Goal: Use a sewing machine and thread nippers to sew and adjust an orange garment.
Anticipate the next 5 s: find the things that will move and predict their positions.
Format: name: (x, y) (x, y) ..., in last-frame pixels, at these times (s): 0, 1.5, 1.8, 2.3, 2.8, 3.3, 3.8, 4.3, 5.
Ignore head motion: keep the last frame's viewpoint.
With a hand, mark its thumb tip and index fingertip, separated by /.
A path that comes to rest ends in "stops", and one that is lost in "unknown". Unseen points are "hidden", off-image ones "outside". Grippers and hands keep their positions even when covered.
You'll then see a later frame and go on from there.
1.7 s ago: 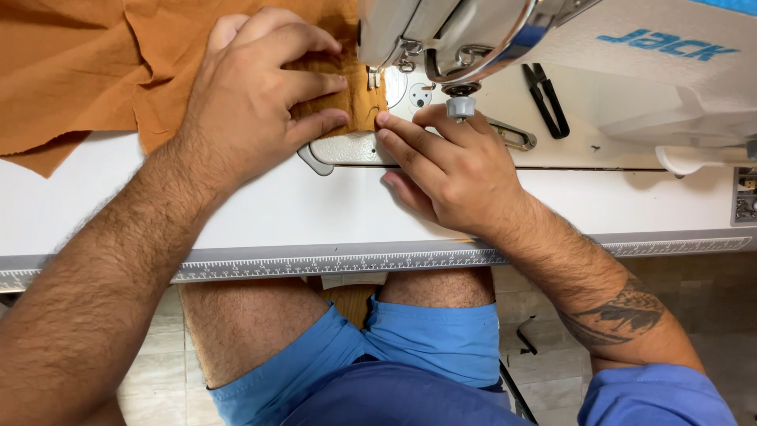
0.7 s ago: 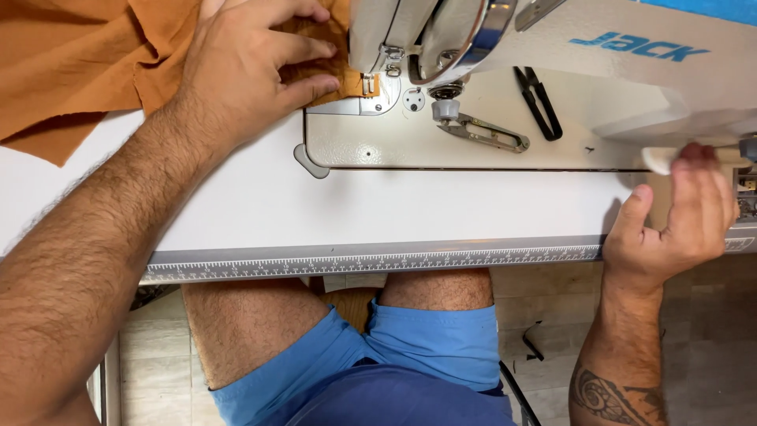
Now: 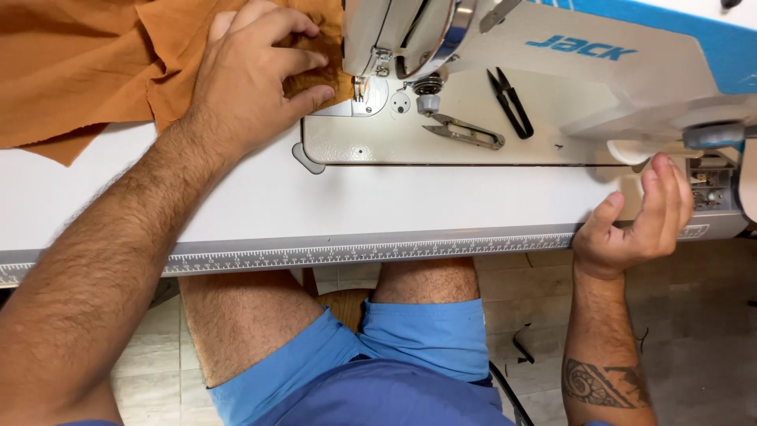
orange garment: (142, 65) outside outside outside outside outside (3, 134) (20, 104) outside
silver thread nippers: (466, 131) (447, 159) (438, 170) (272, 194) (249, 205) (449, 237) (434, 224) (430, 213) (440, 176)
left hand: (327, 99)/(314, 71) (208, 184)/(195, 135) (215, 189)/(213, 186) (239, 147)/(232, 144) (237, 156)/(228, 152) (167, 291)/(177, 246) outside outside (164, 299)/(168, 292)
right hand: (620, 192)/(648, 165) (457, 182)/(460, 153) (442, 185)/(435, 159) (275, 211)/(268, 193) (220, 209)/(232, 205) (426, 236)/(430, 215) (413, 226)/(432, 197) (418, 220)/(437, 184) (274, 249)/(248, 239)

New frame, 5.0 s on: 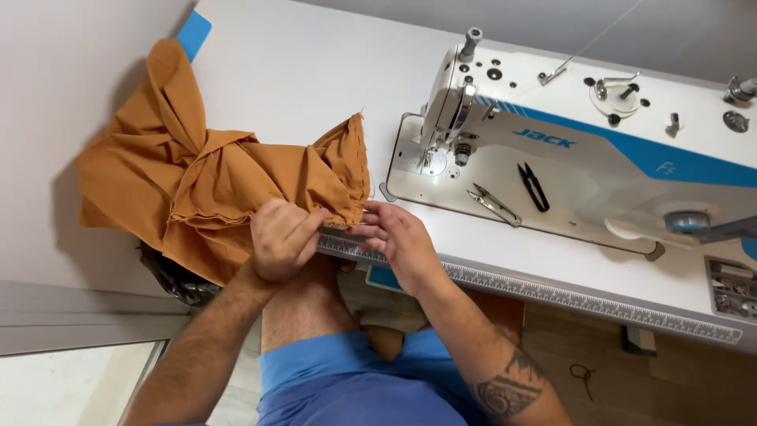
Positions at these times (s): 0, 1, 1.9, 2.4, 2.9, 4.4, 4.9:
orange garment: (213, 178) (228, 168) (229, 168) (246, 177) (256, 165) (303, 162) (308, 164)
silver thread nippers: (496, 205) (496, 205) (496, 205) (497, 201) (453, 205) (393, 185) (394, 185)
left hand: (315, 219)/(323, 211) (350, 217)/(348, 204) (357, 212)/(363, 206) (355, 225)/(367, 217) (369, 181)/(376, 179) (368, 190)/(364, 177) (368, 189)/(365, 180)
right hand: (382, 210)/(365, 206) (370, 228)/(369, 236) (425, 220)/(430, 216) (498, 213)/(502, 191) (452, 211)/(448, 199) (395, 191)/(396, 173) (395, 188)/(398, 174)

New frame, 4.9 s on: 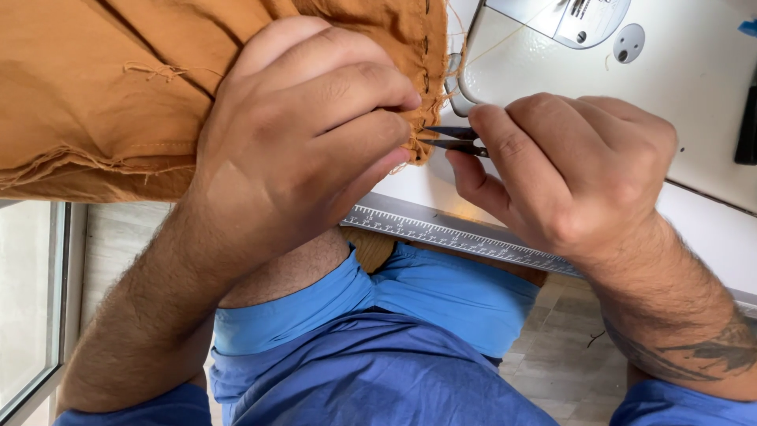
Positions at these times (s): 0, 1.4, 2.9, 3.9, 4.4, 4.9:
orange garment: (177, 85) (180, 91) (190, 58) (168, 72) stops
silver thread nippers: (464, 141) (438, 143) (516, 85) (440, 122) (436, 125) (429, 129)
left hand: (391, 156)/(386, 136) (381, 165)/(384, 133) (377, 152)/(394, 137) (366, 152)/(376, 136) (355, 152)/(374, 137) (358, 156)/(375, 135)
right hand: (458, 137)/(481, 106) (444, 142)/(466, 113) (438, 97)/(504, 109) (441, 124)/(467, 89) (435, 130)/(459, 87) (432, 129)/(463, 103)

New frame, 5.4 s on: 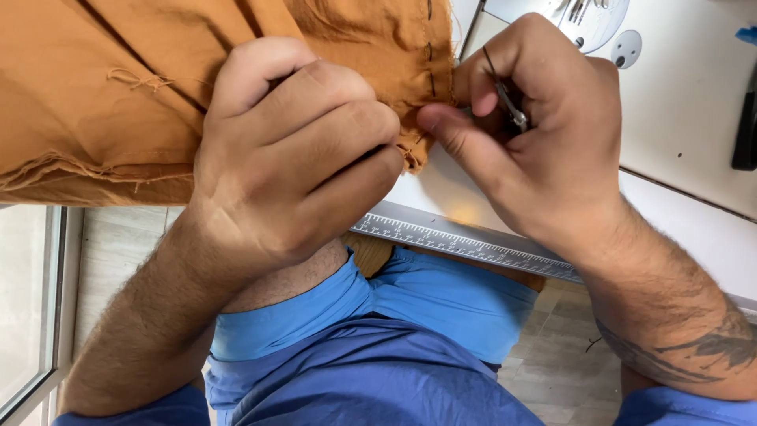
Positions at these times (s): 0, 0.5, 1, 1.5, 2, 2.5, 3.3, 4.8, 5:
orange garment: (183, 89) (188, 91) (182, 95) (181, 97) (182, 97) (181, 98) (167, 60) (110, 32) (117, 33)
silver thread nippers: (510, 104) (498, 120) (448, 148) (442, 147) (434, 148) (482, 116) (507, 97) (514, 118) (509, 132)
left hand: (361, 178)/(381, 159) (373, 148)/(375, 149) (362, 158)/(377, 145) (359, 164)/(380, 147) (360, 161)/(378, 150) (358, 162)/(378, 148) (381, 174)/(390, 157) (392, 100)/(368, 92) (384, 82)/(361, 88)
right hand: (435, 117)/(495, 108) (434, 120)/(488, 115) (440, 153)/(467, 112) (443, 148)/(461, 119) (439, 137)/(458, 127) (465, 134)/(506, 117) (424, 116)/(494, 118) (428, 142)/(493, 132) (428, 151)/(495, 143)

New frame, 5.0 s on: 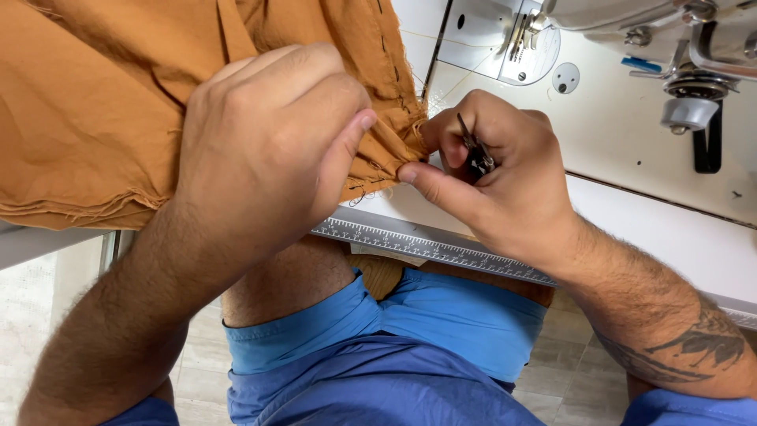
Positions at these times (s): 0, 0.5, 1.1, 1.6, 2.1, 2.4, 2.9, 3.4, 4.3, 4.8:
orange garment: (166, 95) (186, 108) (198, 120) (205, 123) (209, 124) (208, 123) (209, 123) (201, 122) (212, 118) (213, 114)
silver thread nippers: (474, 153) (480, 136) (440, 173) (435, 174) (435, 171) (436, 169) (414, 180) (405, 177) (489, 148) (485, 164)
left hand: (360, 118)/(341, 123) (375, 153)/(369, 146) (378, 181)/(373, 171) (378, 182)/(371, 172) (377, 182)/(372, 173) (382, 177)/(377, 165) (370, 196)/(376, 166) (380, 194)/(375, 169) (392, 184)/(379, 185) (378, 181)/(384, 176)
right hand: (409, 172)/(463, 162) (431, 160)/(466, 130) (423, 186)/(442, 153) (420, 181)/(442, 152) (418, 180)/(440, 150) (411, 179)/(443, 152) (403, 181)/(432, 159) (403, 170)/(436, 164) (427, 166)/(474, 153) (418, 184)/(469, 162)

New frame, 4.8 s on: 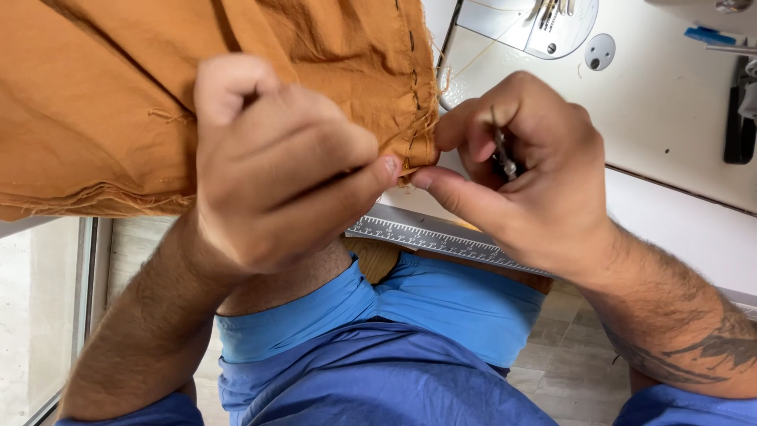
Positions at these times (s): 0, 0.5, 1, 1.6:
orange garment: (177, 95) (145, 91) (116, 64) (133, 58)
silver thread nippers: (502, 150) (505, 161) (527, 87) (491, 99)
left hand: (378, 173)/(384, 168) (368, 136)/(391, 103) (434, 76)/(415, 55) (404, 98)/(384, 80)
right hand: (423, 172)/(483, 148) (425, 155)/(484, 143) (433, 111)/(507, 89) (428, 133)/(480, 117)

